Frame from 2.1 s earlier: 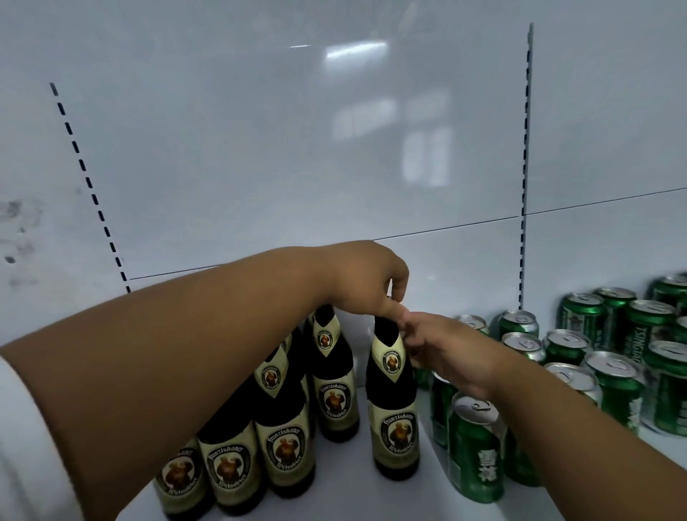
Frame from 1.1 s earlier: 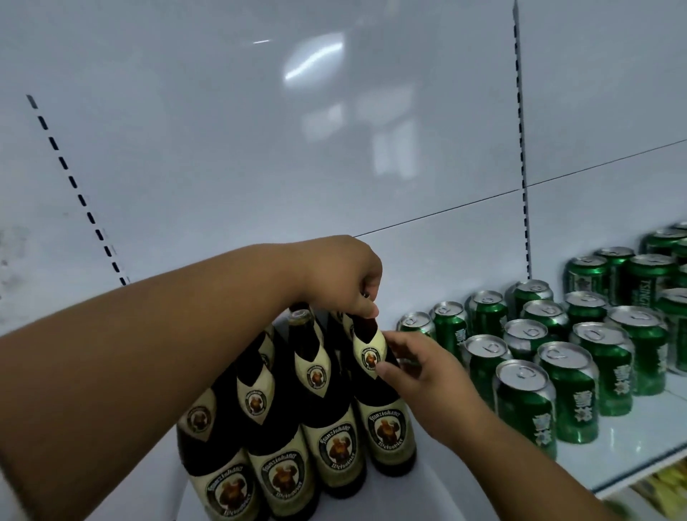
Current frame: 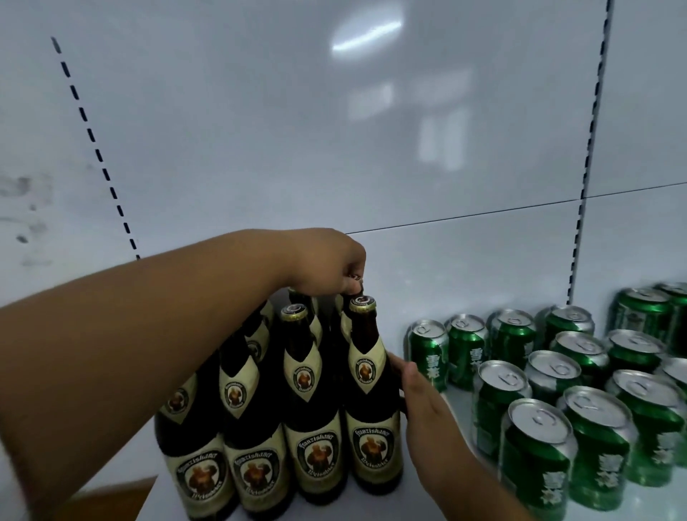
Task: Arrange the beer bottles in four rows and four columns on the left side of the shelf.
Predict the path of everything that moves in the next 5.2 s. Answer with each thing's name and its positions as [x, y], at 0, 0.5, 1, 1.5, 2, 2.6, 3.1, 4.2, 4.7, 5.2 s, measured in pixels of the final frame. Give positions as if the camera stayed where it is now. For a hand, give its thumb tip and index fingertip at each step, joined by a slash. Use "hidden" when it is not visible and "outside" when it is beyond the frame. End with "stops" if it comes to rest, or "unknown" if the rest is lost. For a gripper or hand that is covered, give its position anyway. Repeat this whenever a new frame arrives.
brown beer bottle with cream label: [371, 408] [370, 411] [368, 411] [362, 429] stops
brown beer bottle with cream label: hidden hidden hidden [191, 333] [191, 333] [191, 333] [191, 333] [191, 333] [169, 355] [152, 354]
left hand: [360, 285]/[356, 278] [373, 295]/[373, 295] [373, 314]/[372, 289] [211, 412]/[202, 383] [253, 473]/[228, 475] [254, 462]/[240, 481] [227, 471]/[202, 492] [147, 409]/[165, 384] [192, 379]/[231, 390] [183, 370]/[235, 372]
right hand: [408, 364]/[374, 349] [363, 385]/[383, 361] [366, 382]/[374, 351] [312, 430]/[317, 416] [276, 317]/[284, 297] [286, 327]/[293, 308] [224, 340]/[214, 315] [140, 303]/[155, 313] [182, 316]/[184, 300] [168, 295]/[185, 285]

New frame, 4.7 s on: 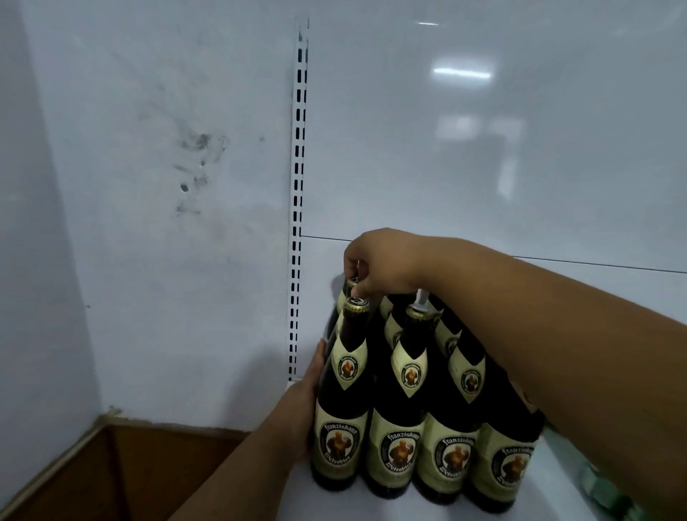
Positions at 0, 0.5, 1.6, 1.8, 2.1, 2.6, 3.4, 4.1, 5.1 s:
brown beer bottle with cream label: [455, 421] [455, 421] [455, 421] [455, 421] [455, 421] [455, 421] [455, 421] [455, 421] [458, 407]
brown beer bottle with cream label: [403, 414] [403, 414] [403, 414] [403, 414] [403, 414] [403, 414] [403, 414] [401, 399] [404, 406]
brown beer bottle with cream label: [339, 325] [339, 322] [340, 322] [341, 321] [340, 322] [356, 314] stops
left hand: [330, 351]/[358, 371] [323, 341]/[361, 355] [324, 409]/[330, 375] [323, 408]/[330, 376] [324, 410]/[333, 377] [315, 398]/[321, 380] [344, 450]/[333, 396] [425, 489]/[429, 467] [482, 481]/[486, 469]
right hand: [352, 293]/[350, 279] [342, 271]/[348, 265] [365, 292]/[346, 286] [364, 290]/[345, 286] [354, 295]/[345, 282] [355, 284]/[349, 265] [351, 321]/[355, 299] [414, 320]/[407, 304] [461, 330]/[463, 319]

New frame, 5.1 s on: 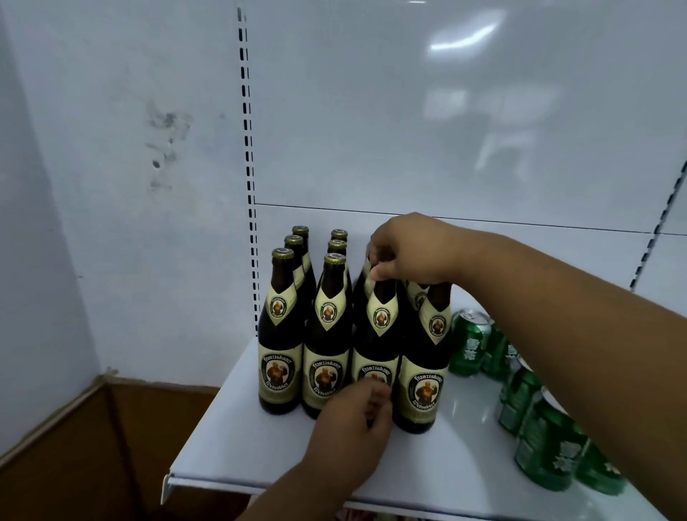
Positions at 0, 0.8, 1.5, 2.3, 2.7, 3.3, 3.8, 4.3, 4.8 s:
left hand: [389, 400]/[395, 391] [443, 415]/[446, 389] [416, 406]/[420, 384] [329, 371]/[335, 359] [255, 321]/[280, 317] [271, 310]/[302, 317] [279, 318]/[303, 327] [290, 383]/[271, 344] [284, 379]/[269, 342]
right hand: [369, 274]/[375, 265] [429, 280]/[429, 269] [443, 316]/[442, 304] [467, 331]/[443, 329] [457, 328]/[413, 327] [453, 303]/[406, 300] [443, 306]/[404, 307] [407, 377]/[428, 350] [406, 376]/[431, 350]

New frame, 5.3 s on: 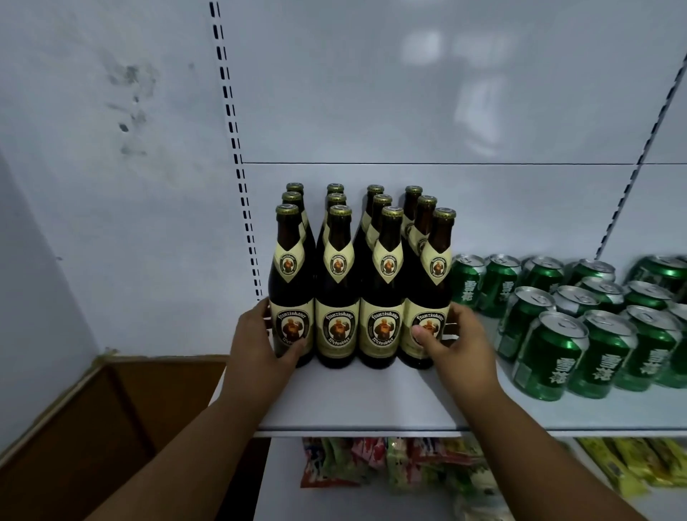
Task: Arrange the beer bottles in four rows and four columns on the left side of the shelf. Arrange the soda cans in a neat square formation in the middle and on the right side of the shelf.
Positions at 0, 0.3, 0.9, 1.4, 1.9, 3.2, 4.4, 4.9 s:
green drink can: [466, 281] [466, 281] [466, 281] [466, 281] [466, 281] [488, 280] [487, 268] [487, 268]
green drink can: [523, 319] [523, 319] [523, 319] [523, 319] [523, 319] [523, 319] [529, 308] [511, 307]
left hand: [307, 341]/[277, 303] [307, 354]/[277, 324] [440, 392]/[440, 364] [522, 346]/[519, 327] [465, 303]/[455, 289] [498, 304]/[479, 281] [481, 301]/[482, 291] [479, 293]/[491, 293]
right hand: [413, 329]/[438, 305] [414, 327]/[439, 303] [466, 348]/[476, 323] [559, 312]/[551, 293] [518, 249]/[514, 244] [496, 266]/[497, 251] [540, 307]/[522, 288] [522, 288]/[508, 274]

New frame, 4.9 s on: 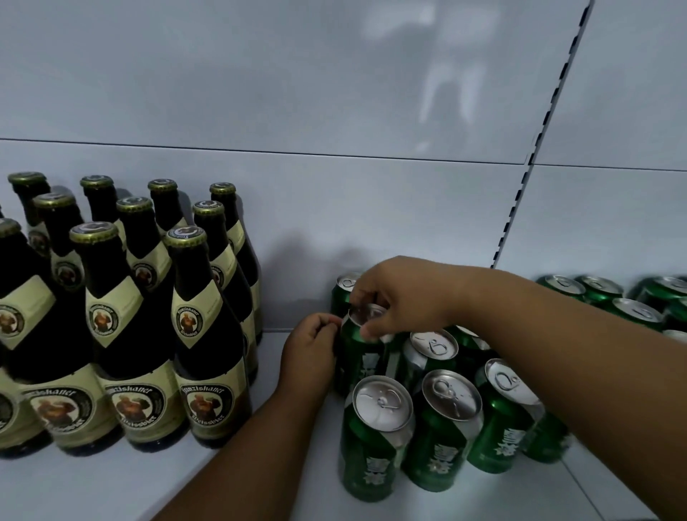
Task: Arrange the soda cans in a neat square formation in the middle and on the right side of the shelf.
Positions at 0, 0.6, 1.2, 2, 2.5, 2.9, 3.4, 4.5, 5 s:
green drink can: [363, 349] [359, 344] [361, 343] [361, 331] [360, 321] [352, 321] [369, 322] stops
green drink can: [376, 438] [376, 438] [376, 438] [364, 395] [361, 386] [361, 386] [361, 386] [363, 384] [358, 393]
green drink can: [379, 301] [379, 301] [379, 301] [379, 301] [379, 301] [379, 301] [379, 301] [379, 301] [399, 305]
left hand: [335, 327]/[347, 327] [326, 316]/[338, 330] [323, 316]/[332, 321] [370, 414]/[346, 369] [319, 345]/[333, 340] [335, 364]/[339, 336] [317, 364]/[325, 344] [357, 370]/[341, 343] [402, 282]/[405, 254]
right hand: [359, 333]/[354, 308] [349, 329]/[342, 297] [353, 330]/[353, 302] [376, 388]/[360, 350] [374, 327]/[371, 310] [360, 328]/[375, 316] [369, 323]/[381, 316] [423, 333]/[419, 317] [447, 283]/[423, 285]

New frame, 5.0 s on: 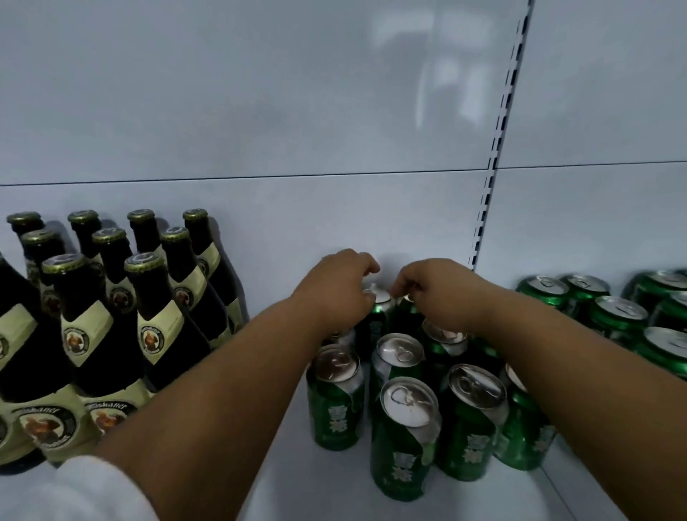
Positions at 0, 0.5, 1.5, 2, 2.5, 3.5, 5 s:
green drink can: [377, 314] [378, 313] hidden hidden hidden [391, 313] hidden
green drink can: [396, 360] [396, 360] [390, 344] [395, 346] [387, 343] [387, 331] [387, 331]
green drink can: [405, 438] [405, 438] [405, 438] [405, 438] [405, 438] [407, 440] [399, 413]
left hand: [373, 292]/[377, 264] [380, 311]/[395, 285] [395, 355]/[385, 306] [405, 351]/[393, 316] [377, 334]/[402, 298] [408, 442]/[436, 370] [433, 317]/[438, 306]
right hand: [415, 290]/[394, 294] [394, 330]/[387, 327] [382, 338]/[392, 304] [429, 318]/[409, 321] [421, 323]/[408, 311] [470, 440]/[454, 432] [465, 386]/[468, 370]

